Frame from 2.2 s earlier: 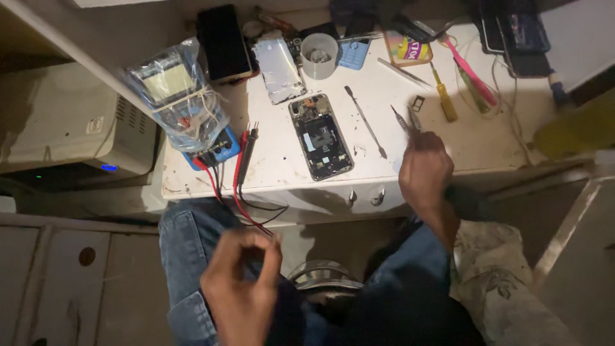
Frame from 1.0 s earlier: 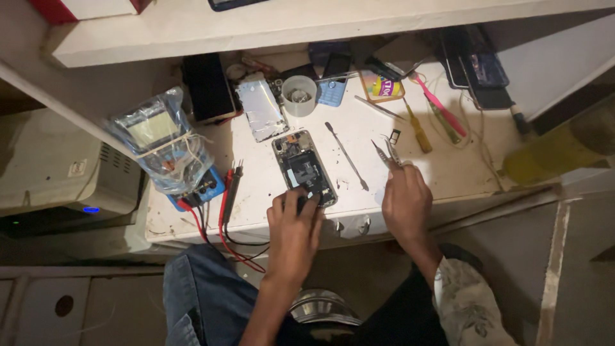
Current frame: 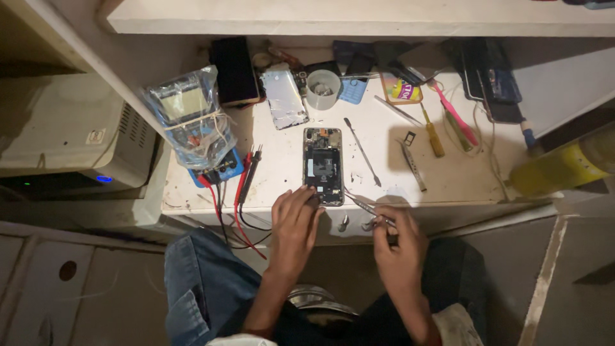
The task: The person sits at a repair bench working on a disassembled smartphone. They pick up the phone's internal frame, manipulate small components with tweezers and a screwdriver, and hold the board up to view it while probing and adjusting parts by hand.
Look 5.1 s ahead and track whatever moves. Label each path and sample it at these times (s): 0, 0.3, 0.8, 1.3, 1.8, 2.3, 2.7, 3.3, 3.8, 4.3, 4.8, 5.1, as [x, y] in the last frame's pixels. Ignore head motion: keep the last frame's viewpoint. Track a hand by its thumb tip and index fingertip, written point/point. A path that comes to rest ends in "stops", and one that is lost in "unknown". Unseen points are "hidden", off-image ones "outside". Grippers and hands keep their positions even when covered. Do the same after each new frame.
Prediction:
metal tweezers: [366, 206] [366, 206] [366, 205] [367, 188] stops
left hand: [319, 212]/[315, 201] [311, 223]/[312, 202] [310, 220]/[314, 201] [322, 208]/[316, 199] [315, 215]/[318, 184] [317, 227]/[323, 190] [315, 228]/[321, 190] [332, 208]/[324, 189] stops
right hand: [379, 219]/[379, 210] [377, 221]/[377, 211] [377, 211]/[375, 201] [384, 191]/[380, 190] [390, 189]/[382, 190] [389, 192]/[383, 188] [388, 189]/[380, 185] [389, 189]/[377, 185] [382, 190]/[379, 181] [388, 189]/[379, 187] [386, 186]/[377, 189] [384, 183]/[378, 187]

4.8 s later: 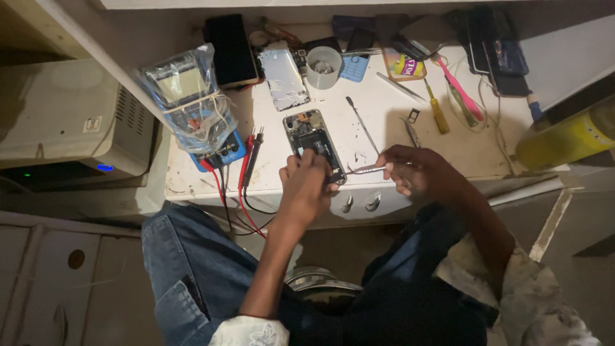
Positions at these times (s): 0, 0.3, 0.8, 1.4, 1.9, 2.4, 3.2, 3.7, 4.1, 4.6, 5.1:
opened smartphone body: [313, 148] [314, 148] [313, 148] [312, 148] [312, 146] [291, 113] [280, 104] stops
metal tweezers: [369, 169] [368, 168] [370, 168] [372, 168] [391, 158] [339, 139] [332, 127] [327, 128] [325, 128] [325, 129] [322, 140]
small black phone speaker module: [335, 177] [337, 177] [338, 178] [338, 178] [338, 178] [321, 168] [292, 150] [286, 164] [292, 163] [290, 165] [278, 166]
left hand: [336, 194]/[329, 176] [335, 193]/[327, 173] [335, 192]/[328, 170] [333, 189]/[330, 179] [333, 190]/[330, 179] [334, 184]/[336, 177] [295, 154]/[290, 143] [270, 144]/[294, 138] [271, 140]/[311, 126] [270, 142]/[314, 129] [280, 165]/[286, 161]
right hand: [390, 167]/[380, 169] [388, 163]/[381, 168] [386, 164]/[379, 172] [389, 165]/[382, 171] [416, 166]/[409, 156] [333, 147]/[346, 146] [336, 136]/[343, 141] [341, 134]/[345, 140] [344, 134]/[349, 142] [344, 134]/[349, 141] [337, 144]/[342, 143]

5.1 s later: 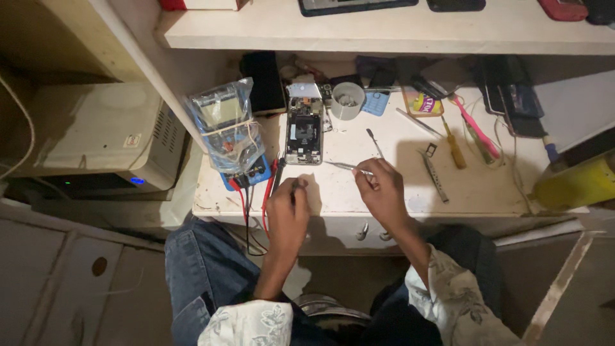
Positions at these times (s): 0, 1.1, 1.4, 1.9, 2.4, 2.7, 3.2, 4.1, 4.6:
opened smartphone body: [305, 131] [309, 136] [307, 133] [362, 200] [340, 192] [334, 191] [334, 190] [322, 179] [323, 178]
metal tweezers: [347, 167] [346, 167] [345, 168] [345, 168] [345, 168] [345, 168] [345, 168] [345, 168] [356, 151]
small black phone speaker module: [297, 188] [319, 208] [320, 206] hidden hidden hidden hidden hidden hidden
left hand: [299, 188]/[304, 184] [322, 212]/[313, 202] [319, 210]/[314, 202] [294, 186]/[301, 186] [285, 180]/[295, 184] [285, 179]/[296, 185] [284, 178]/[296, 183] [309, 194]/[308, 171] [306, 197]/[306, 172]
right hand: [354, 172]/[359, 170] [319, 152]/[332, 151] [317, 144]/[325, 147] [396, 209]/[388, 198] [360, 196]/[363, 184] [358, 196]/[357, 182] [355, 192]/[355, 185] [351, 197]/[348, 191] [370, 169]/[375, 165]

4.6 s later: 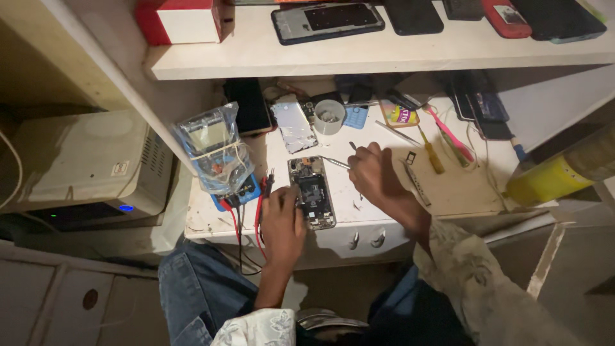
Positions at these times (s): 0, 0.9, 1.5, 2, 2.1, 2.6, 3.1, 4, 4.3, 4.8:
metal tweezers: [341, 164] [384, 167] stops
small black phone speaker module: hidden [311, 203] [337, 164] [351, 172] [354, 170] [358, 171] [355, 175] [366, 180] [380, 171] [377, 178]
left hand: [297, 211]/[295, 187] [293, 197]/[311, 177] [317, 176]/[323, 171] [323, 183]/[323, 173] [324, 184]/[324, 173] [324, 186]/[323, 179] [322, 187]/[320, 190] [327, 203]/[328, 187] [321, 193]/[325, 199] [348, 204]/[349, 182]
right hand: [357, 179]/[361, 174] [338, 215]/[326, 212] [367, 172]/[360, 178] [379, 175]/[373, 180] [382, 172]/[376, 176] [393, 175]/[384, 178] [384, 172]/[375, 183] [413, 169]/[390, 170] [415, 165]/[405, 160] [410, 175]/[404, 157]

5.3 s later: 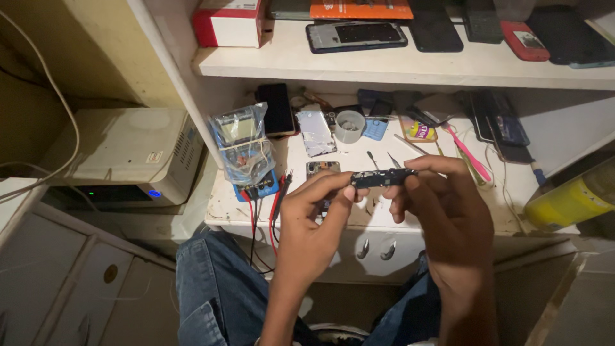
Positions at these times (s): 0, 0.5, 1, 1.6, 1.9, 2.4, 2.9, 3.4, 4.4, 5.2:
small black phone speaker module: [381, 178] [377, 181] [375, 181] [372, 184] [374, 182] [374, 179] [357, 184] [368, 184] [351, 190] [345, 195]
left hand: [352, 190]/[360, 180] [347, 192]/[347, 178] [342, 193]/[344, 175] [344, 194]/[340, 178] [344, 186]/[346, 178] [343, 188]/[341, 180] [327, 188]/[323, 189] [308, 184]/[308, 185] [327, 191]/[327, 188] [321, 188]/[322, 198]
right hand: [413, 181]/[411, 165] [405, 181]/[407, 167] [402, 182]/[402, 167] [401, 186]/[398, 173] [402, 184]/[402, 168] [398, 183]/[399, 169] [374, 189]/[374, 178] [389, 186]/[387, 177] [369, 195]/[366, 183] [361, 202]/[359, 191]

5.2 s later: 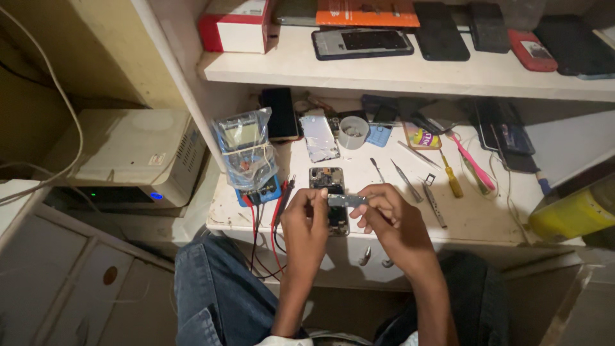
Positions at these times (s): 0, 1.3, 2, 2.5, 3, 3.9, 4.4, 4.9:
small black phone speaker module: [348, 201] [349, 199] [349, 199] [351, 199] [349, 199] [352, 205] [360, 204] [364, 202]
left hand: [324, 193]/[324, 204] [328, 202]/[328, 195] [342, 206]/[341, 193] [336, 202]/[338, 196] [340, 207]/[339, 193] [341, 207]/[345, 195] [349, 205]/[352, 195] [348, 204]/[354, 193]
right hand: [363, 209]/[361, 198] [366, 203]/[362, 192] [366, 203]/[361, 189] [364, 206]/[364, 192] [365, 208]/[369, 201] [370, 205]/[367, 204] [385, 201]/[384, 200] [412, 193]/[402, 199]

